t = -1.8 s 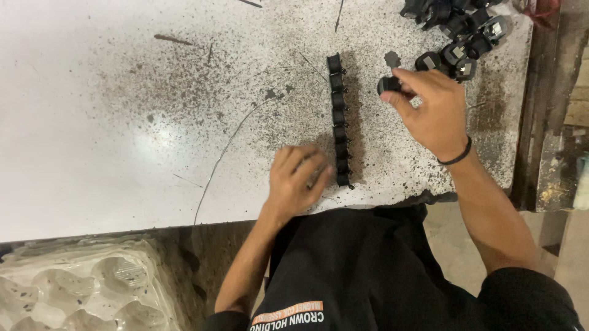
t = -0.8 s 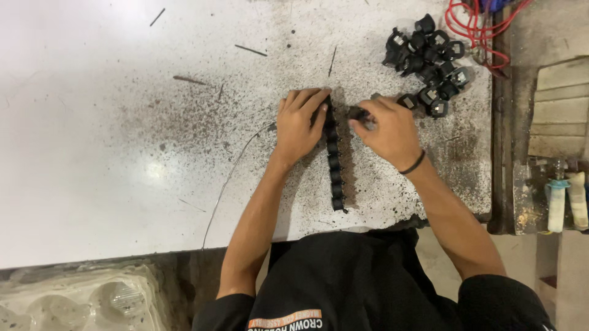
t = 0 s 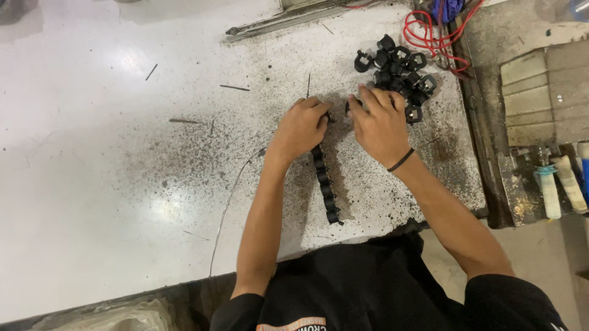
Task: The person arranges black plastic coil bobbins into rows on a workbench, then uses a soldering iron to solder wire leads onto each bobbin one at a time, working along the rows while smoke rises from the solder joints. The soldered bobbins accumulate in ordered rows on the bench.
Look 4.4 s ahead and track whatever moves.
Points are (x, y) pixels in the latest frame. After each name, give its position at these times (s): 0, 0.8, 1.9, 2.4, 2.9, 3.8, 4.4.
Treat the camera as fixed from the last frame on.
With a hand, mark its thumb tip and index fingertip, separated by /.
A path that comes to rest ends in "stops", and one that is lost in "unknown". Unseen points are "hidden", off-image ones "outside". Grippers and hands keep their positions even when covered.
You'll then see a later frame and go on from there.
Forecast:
black coil bobbin: (353, 107) hidden hidden hidden hidden hidden (338, 148)
black coil bobbin: hidden (384, 116) (346, 171) hidden hidden hidden (343, 161)
black coil bobbin: hidden hidden (414, 116) (414, 119) (352, 177) (357, 172) (362, 168)
left hand: (328, 114)/(334, 103) (330, 131)/(342, 113) (333, 155)/(343, 125) (339, 169)/(349, 119) (338, 169)/(347, 121) (343, 182)/(354, 120) (343, 192)/(342, 187)
right hand: (348, 108)/(347, 90) (379, 127)/(387, 109) (347, 171)/(351, 167) (418, 128)/(420, 122) (341, 177)/(348, 178) (345, 185)/(356, 191) (362, 209)/(362, 206)

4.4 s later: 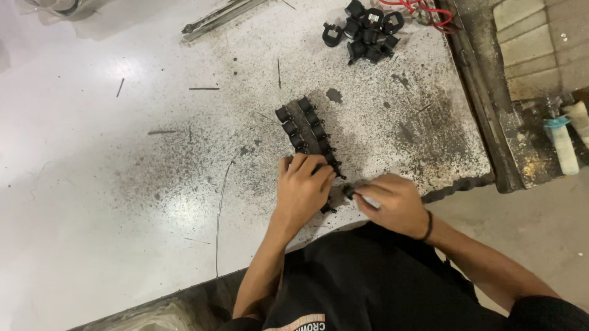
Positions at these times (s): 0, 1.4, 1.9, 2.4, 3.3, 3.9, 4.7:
black coil bobbin: hidden (387, 47) (387, 47) (319, 90) hidden hidden (317, 89)
black coil bobbin: hidden hidden hidden (352, 36) (327, 100) hidden hidden
black coil bobbin: hidden hidden hidden (331, 33) (332, 37) (332, 115) hidden
left hand: (332, 175)/(330, 170) (339, 191)/(338, 188) (332, 178)/(332, 173) (306, 102)/(306, 85) (323, 89)/(333, 75) (324, 108)/(332, 87) (332, 125)/(335, 87)
right hand: (354, 190)/(354, 186) (351, 212)/(351, 204) (380, 44)/(383, 42) (337, 69)/(330, 64) (316, 38)/(302, 18) (325, 118)/(340, 119) (358, 133)/(361, 120)

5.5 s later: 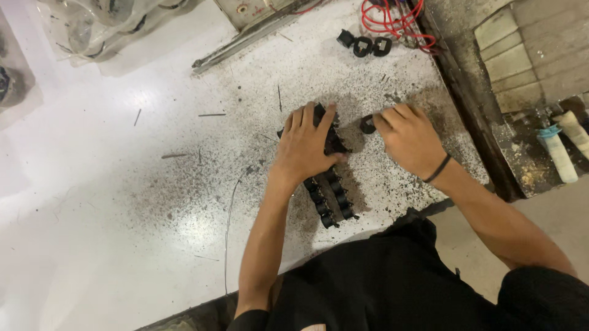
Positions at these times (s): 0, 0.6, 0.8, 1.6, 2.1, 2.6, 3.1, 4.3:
black coil bobbin: (368, 124) (344, 162) (344, 162) stops
black coil bobbin: (382, 46) (382, 46) (375, 67) (350, 172) (352, 174) stops
black coil bobbin: (363, 46) (363, 46) (363, 46) (363, 49) (373, 184) (357, 185) hidden (362, 192)
black coil bobbin: (346, 39) (346, 39) (346, 39) (346, 39) (346, 39) (346, 39) (382, 164) (363, 204)
left hand: (344, 159)/(330, 103) (339, 153)/(329, 107) (345, 162)/(335, 101) (348, 171)/(333, 102) (351, 186)/(354, 180) (350, 184)/(355, 175) (357, 197)/(358, 188) (315, 117)/(317, 101)
right hand: (379, 129)/(373, 116) (358, 72)/(361, 61) (362, 57)/(363, 50) (344, 60)/(355, 42) (375, 190)/(378, 185) (343, 64)/(354, 41) (382, 172)/(378, 157) (363, 212)/(370, 207)

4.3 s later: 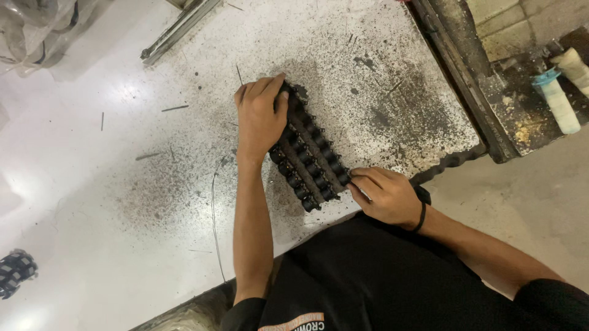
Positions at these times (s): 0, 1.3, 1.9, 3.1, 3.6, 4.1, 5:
soldering iron with cream handle: (574, 69) (464, 170) (350, 154) (417, 211) (403, 214) (415, 196) (408, 179)
thin solder wire: (214, 225) (291, 203) (382, 170) (293, 237) (295, 235) (292, 235) (280, 234)
left hand: (285, 92)/(285, 74) (299, 194)/(303, 187) (379, 173)/(387, 170) (351, 197)/(351, 187) (353, 200)/(354, 186) (355, 193)/(344, 173) (331, 179)/(331, 156)
right hand: (349, 187)/(355, 182) (469, 183)/(478, 170) (378, 214)/(387, 174) (444, 215)/(447, 197) (433, 217)/(437, 202) (447, 201)/(449, 184) (440, 184)/(440, 168)

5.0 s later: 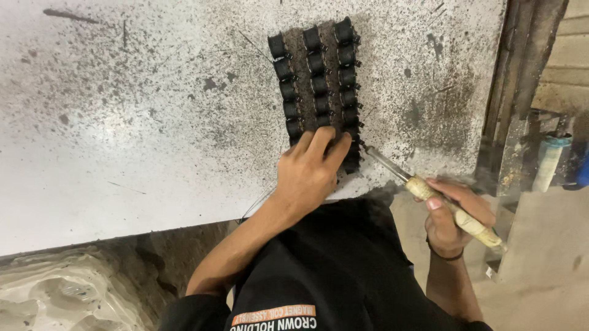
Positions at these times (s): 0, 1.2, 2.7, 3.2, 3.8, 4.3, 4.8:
soldering iron with cream handle: (423, 190) (425, 168) (428, 148) (428, 148) (434, 134) (420, 125) (435, 106)
thin solder wire: (260, 200) hidden hidden (355, 103) hidden hidden hidden
left hand: (332, 155)/(347, 132) (340, 143)/(350, 124) (343, 127)/(352, 108) (335, 119)/(347, 96) (333, 104)/(346, 81) (345, 105)/(350, 90) (332, 85)/(354, 63)
right hand: (431, 199)/(434, 183) (440, 176)/(438, 161) (435, 149)/(438, 137) (444, 156)/(443, 141) (451, 142)/(454, 128) (425, 127)/(430, 116) (454, 108)/(447, 101)

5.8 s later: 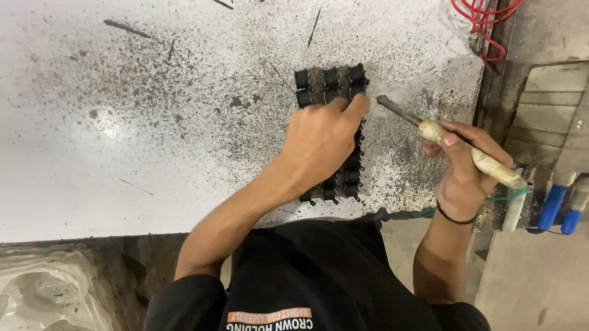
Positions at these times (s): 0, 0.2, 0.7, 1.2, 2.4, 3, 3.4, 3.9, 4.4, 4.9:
soldering iron with cream handle: (433, 132) (433, 120) (428, 113) (439, 109) (404, 113) (401, 141) (389, 136) (399, 161) (384, 158) (397, 177)
thin solder wire: hidden (410, 43) hidden hidden hidden (341, 105) hidden hidden hidden (336, 138)
left hand: (342, 124)/(358, 97) (351, 74)/(375, 54) (350, 93)/(356, 83) (343, 85)/(352, 76) (323, 88)/(331, 82) (322, 119)/(333, 102) (331, 117)/(338, 106) (316, 136)/(328, 117) (331, 138)/(339, 124) (313, 152)/(324, 132)
right hand: (448, 134)/(448, 125) (449, 125)/(445, 113) (441, 114)/(440, 105) (456, 110)/(452, 98) (411, 116)/(413, 107) (411, 144)/(411, 135) (394, 141)/(402, 129) (410, 166)/(410, 155) (388, 164)/(397, 152) (406, 185)/(408, 171)

